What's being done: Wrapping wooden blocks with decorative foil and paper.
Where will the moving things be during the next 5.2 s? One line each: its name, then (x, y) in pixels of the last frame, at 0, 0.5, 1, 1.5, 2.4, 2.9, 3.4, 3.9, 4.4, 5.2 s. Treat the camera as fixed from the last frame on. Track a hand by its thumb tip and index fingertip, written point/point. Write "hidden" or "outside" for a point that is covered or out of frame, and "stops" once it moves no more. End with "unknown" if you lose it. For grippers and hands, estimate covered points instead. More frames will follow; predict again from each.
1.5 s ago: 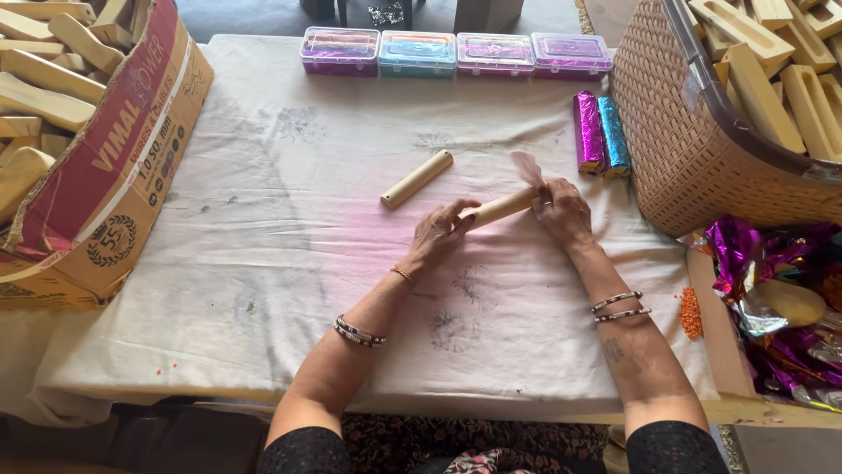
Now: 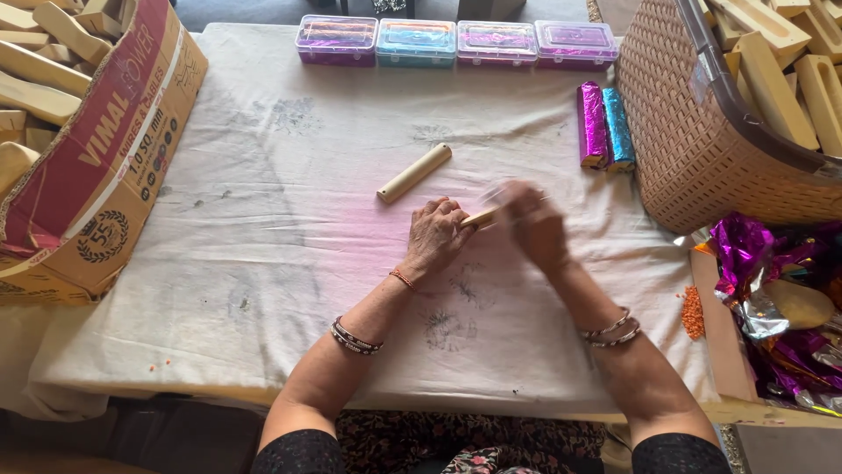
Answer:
slotted wooden block: (491, 212) (493, 204) (489, 203) (462, 188) stops
slotted wooden block: (413, 174) (413, 174) (413, 174) (419, 170) (499, 223) (492, 218) (491, 226) (490, 221) (490, 216) (510, 217)
small pale pink cloth: (503, 200) (532, 187) (522, 196) (523, 189) (524, 187) (506, 199) (485, 209) (482, 203) (527, 188) (480, 212)
left hand: (475, 229)/(466, 216) (468, 232)/(462, 207) (458, 218)/(458, 212) (423, 183)/(409, 175) (481, 227)/(482, 217) (468, 233)/(460, 226) (475, 239)/(464, 223) (473, 242)/(463, 199) (475, 240)/(481, 215) (474, 226)/(463, 192)
right hand: (508, 207)/(504, 193) (538, 189)/(543, 179) (528, 196)/(525, 186) (540, 200)/(539, 187) (543, 188)/(536, 171) (520, 205)/(520, 196) (506, 211)/(504, 204) (481, 227)/(471, 213) (528, 197)/(519, 187) (486, 220)/(480, 210)

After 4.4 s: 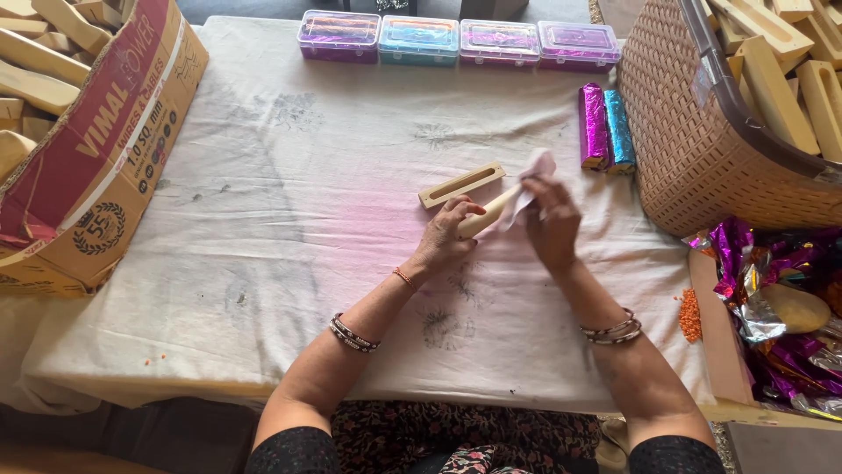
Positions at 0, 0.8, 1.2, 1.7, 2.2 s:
slotted wooden block: (491, 212) (511, 213) (499, 211) stops
small pale pink cloth: (529, 184) (480, 208) (535, 183) (477, 213) (490, 205)
left hand: (475, 236)/(482, 210) (474, 222)/(463, 187) (478, 225)/(466, 176) (475, 226)/(464, 172) (471, 224)/(477, 183)
right hand: (529, 193)/(520, 183) (486, 216)/(480, 206) (535, 197)/(532, 191) (490, 218)/(484, 206) (500, 210)/(502, 193)

